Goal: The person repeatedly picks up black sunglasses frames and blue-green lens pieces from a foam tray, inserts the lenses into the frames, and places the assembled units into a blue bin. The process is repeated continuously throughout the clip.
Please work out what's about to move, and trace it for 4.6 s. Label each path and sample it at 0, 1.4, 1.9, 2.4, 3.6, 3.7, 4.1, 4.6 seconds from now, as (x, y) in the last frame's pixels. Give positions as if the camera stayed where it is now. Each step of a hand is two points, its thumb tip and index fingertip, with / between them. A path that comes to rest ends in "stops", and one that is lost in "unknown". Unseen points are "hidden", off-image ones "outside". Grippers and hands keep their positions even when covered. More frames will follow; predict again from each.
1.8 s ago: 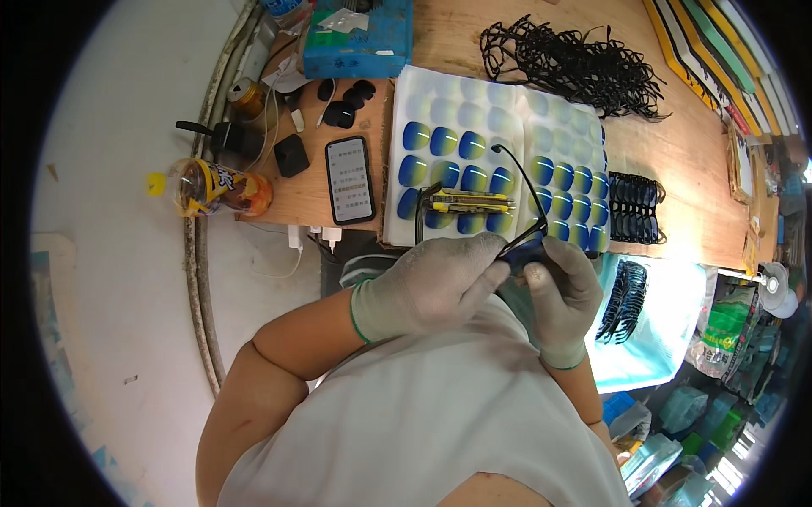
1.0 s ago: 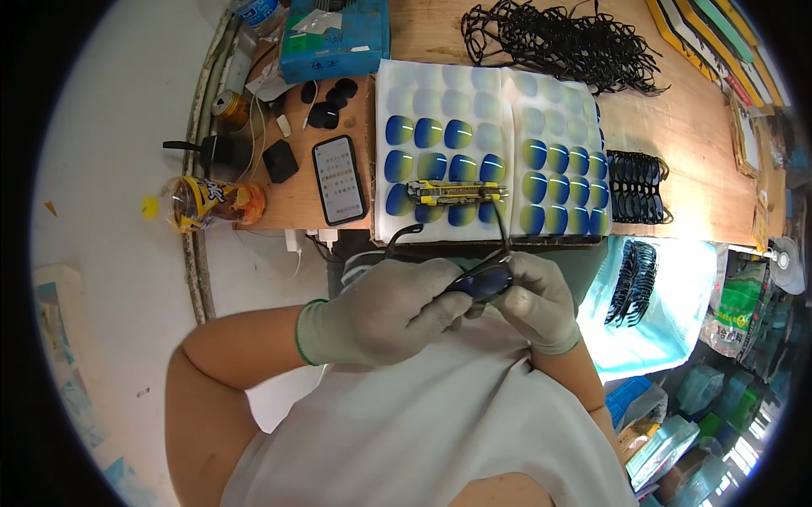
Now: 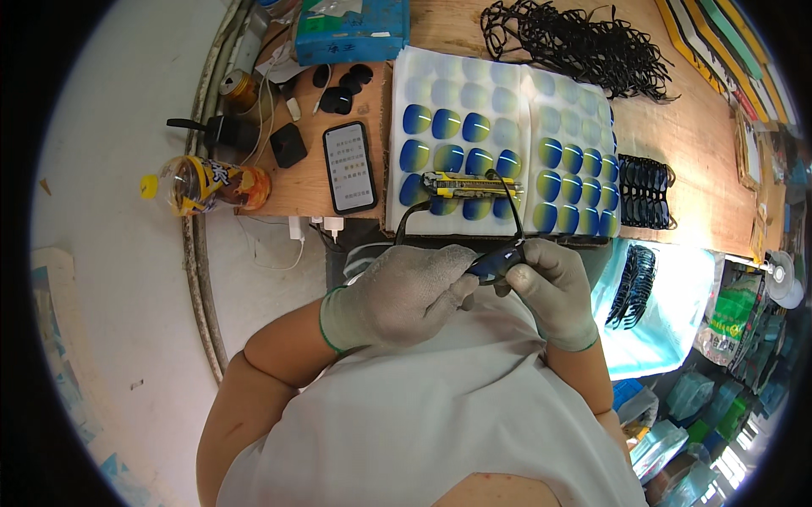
black sunglasses frame: (472, 260) (511, 266) (535, 255) (604, 272) (559, 282) (552, 282) (542, 274) (550, 275)
blue-green gradient lens: (496, 264) (533, 272) (556, 263) (603, 279) hidden hidden hidden hidden
blue-green gradient lens: (549, 152) (549, 152) (549, 152) (553, 152) (562, 277) (557, 280) (553, 275) (563, 275)
left hand: (473, 280)/(474, 282) (514, 298)/(519, 271) (531, 289)/(531, 266) (552, 157)/(539, 134) (540, 286)/(548, 269) (538, 292)/(544, 277) (542, 287)/(544, 284) (544, 293)/(546, 277)
right hand: (511, 271)/(505, 284) (530, 294)/(525, 288) (553, 281)/(585, 213) (612, 295)/(616, 276) (556, 300)/(529, 285) (556, 300)/(531, 289) (554, 291)/(533, 285) (555, 292)/(539, 286)

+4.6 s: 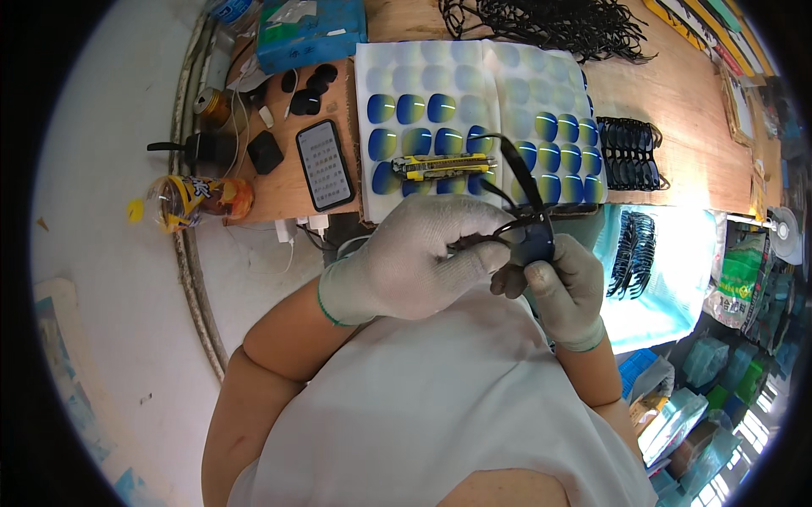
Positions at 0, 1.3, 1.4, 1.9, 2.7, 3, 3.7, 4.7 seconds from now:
black sunglasses frame: (523, 245) (645, 163) (650, 164) (658, 157) stops
black sunglasses frame: hidden (438, 10) (435, 16) (386, 0) (415, 119) (429, 132) (445, 153) (466, 244)
blue-green gradient lens: (440, 108) (440, 108) (440, 108) (437, 112) (547, 178) (539, 182) (522, 222) (488, 243)
left hand: (512, 263)/(515, 246) (448, 26)/(427, 3) (441, 25)/(422, 7) outside (399, 107)/(423, 90) (415, 125)/(435, 108) (438, 192)/(459, 153) (478, 280)/(480, 273)
right hand: (531, 262)/(516, 258) (647, 150)/(646, 152) (655, 148)/(654, 148) (451, 126)/(450, 119) (537, 190)/(544, 168) (549, 197)/(569, 166) (537, 241)/(569, 184) (518, 251)/(493, 261)

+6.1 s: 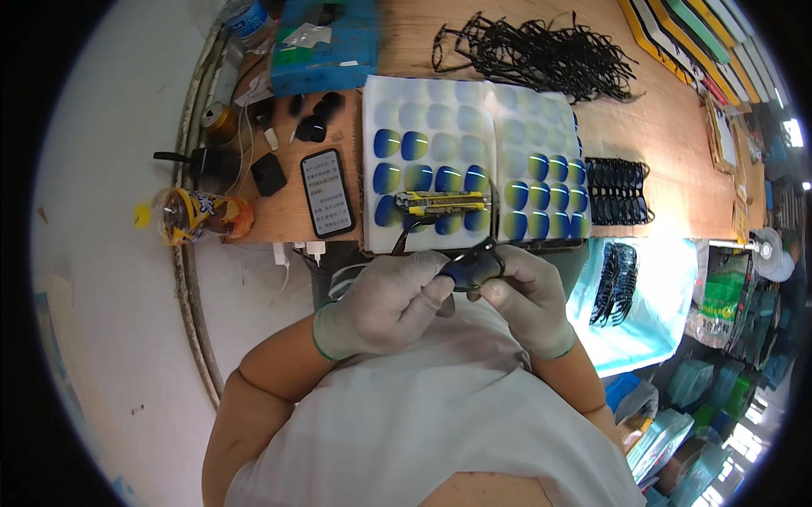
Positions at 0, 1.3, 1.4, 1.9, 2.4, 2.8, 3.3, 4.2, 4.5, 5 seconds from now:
black sunglasses frame: (450, 264) (557, 236) (579, 249) (632, 261) (550, 265) (484, 282) (480, 281) (501, 278) (526, 276) (558, 247)
blue-green gradient lens: (472, 270) (548, 234) (567, 251) (609, 272) (554, 293) (486, 315) hidden hidden hidden hidden
blue-green gradient lens: (537, 167) (537, 167) (537, 167) (534, 162) (518, 267) (479, 279) (476, 280) (507, 272) (529, 276) (546, 260)
left hand: (449, 281)/(453, 285) (535, 262)/(541, 235) (545, 267)/(552, 244) (534, 173)/(522, 153) (502, 260)/(494, 244) (453, 282)/(468, 270) (458, 285)/(464, 279) (493, 286)/(499, 284) (513, 289)/(509, 287) (535, 273)/(545, 251)
right hand: (486, 281)/(478, 290) (550, 258)/(543, 249) (568, 268)/(572, 241) (608, 290)/(603, 255) (543, 282)/(543, 249) (491, 301)/(466, 296) (486, 300)/(468, 303) (513, 291)/(497, 292) (525, 297)/(516, 291) (544, 275)/(541, 280)

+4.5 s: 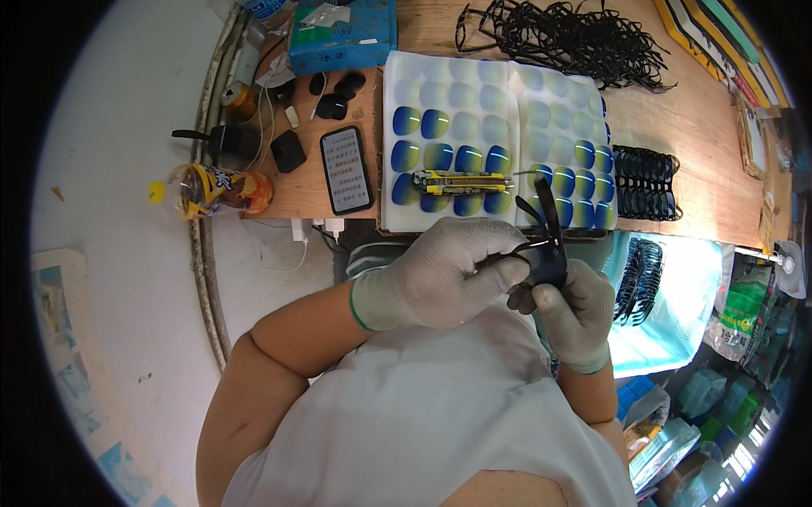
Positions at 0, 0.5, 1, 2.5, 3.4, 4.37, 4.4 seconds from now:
black sunglasses frame: (538, 264) (576, 236) (694, 175) (675, 191) stops
black sunglasses frame: (466, 29) (466, 29) (447, 26) (473, 194) (515, 273) (479, 233) (479, 233)
blue-green gradient lens: (544, 265) (581, 240) (690, 172) hidden hidden hidden hidden
blue-green gradient lens: (435, 124) (435, 124) (435, 124) (509, 238) (542, 283) (502, 235) (501, 235)
left hand: (525, 277)/(522, 275) (551, 263)/(563, 240) (443, 28)/(436, 10) (462, 223)/(474, 209) (511, 292)/(513, 285) (477, 257)/(479, 256) (475, 256)/(476, 257)
right hand: (539, 288)/(530, 280) (561, 265)/(558, 271) (681, 186)/(680, 192) (524, 248)/(531, 218) (554, 291)/(544, 283) (520, 243)/(512, 256) (517, 242)/(509, 256)

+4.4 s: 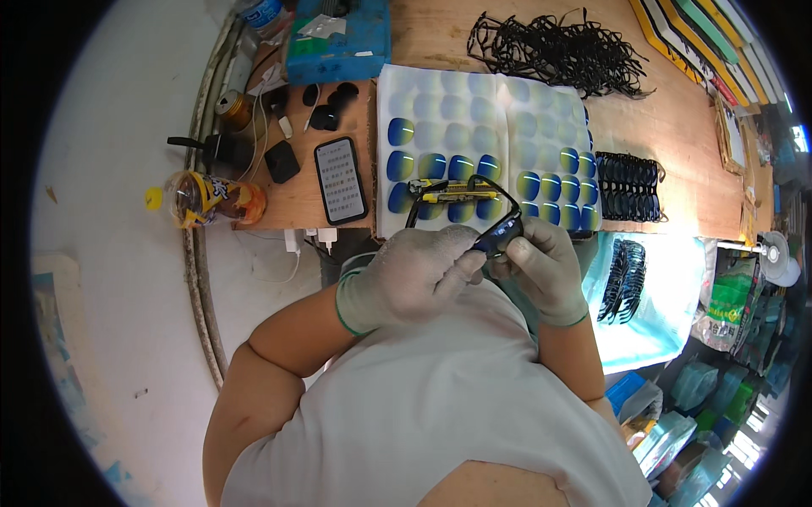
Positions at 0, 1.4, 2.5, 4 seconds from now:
black sunglasses frame: (476, 236) (504, 219) (543, 258) (684, 225)
blue-green gradient lens: (499, 236) (511, 222) (550, 268) (622, 259)
blue-green gradient lens: (568, 161) (568, 161) (568, 161) (537, 204)
left hand: (475, 257)/(475, 258) (492, 241)/(485, 255) (516, 295)/(515, 282) (555, 213)/(550, 200)
right hand: (513, 242)/(505, 256) (526, 233)/(513, 245) (546, 283)/(524, 266) (608, 276)/(631, 226)

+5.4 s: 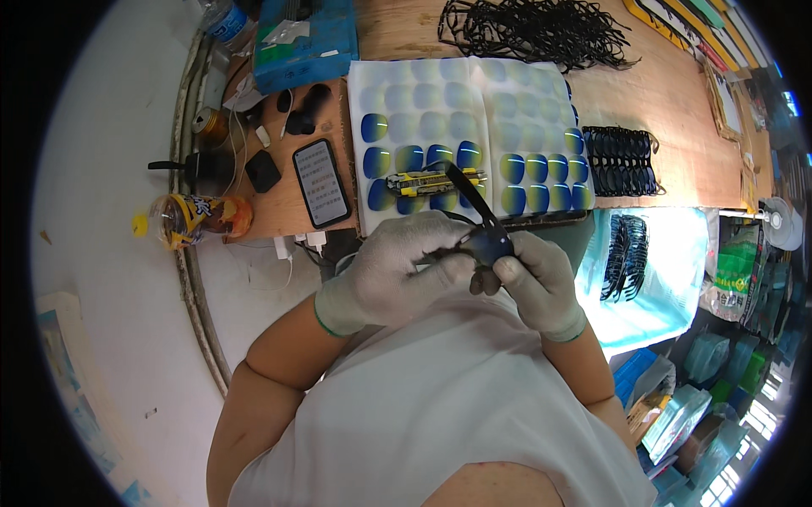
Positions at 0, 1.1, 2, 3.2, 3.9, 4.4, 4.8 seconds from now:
black sunglasses frame: (476, 246) (465, 164) (485, 189) (649, 165) (657, 160) stops
black sunglasses frame: hidden hidden hidden (416, 10) (299, 198) (385, 182) (476, 232)
blue-green gradient lens: hidden (428, 142) (481, 146) hidden hidden hidden hidden
blue-green gradient lens: (488, 246) (493, 188) (515, 236) hidden hidden hidden hidden
blue-green gradient lens: (374, 127) (374, 127) (374, 127) (374, 127) (357, 132) (424, 180) (499, 233)
left hand: (471, 261)/(487, 252) (399, 145)/(414, 149) (497, 188)/(497, 175) (421, 7)/(418, 15) (311, 219)/(304, 179) (381, 185)/(388, 161) (483, 259)/(477, 250)
right hand: (499, 263)/(485, 266) (513, 265)/(532, 202) (497, 273)/(494, 226) (651, 152)/(646, 163) (376, 149)/(379, 135) (437, 191)/(437, 162) (519, 241)/(519, 218)

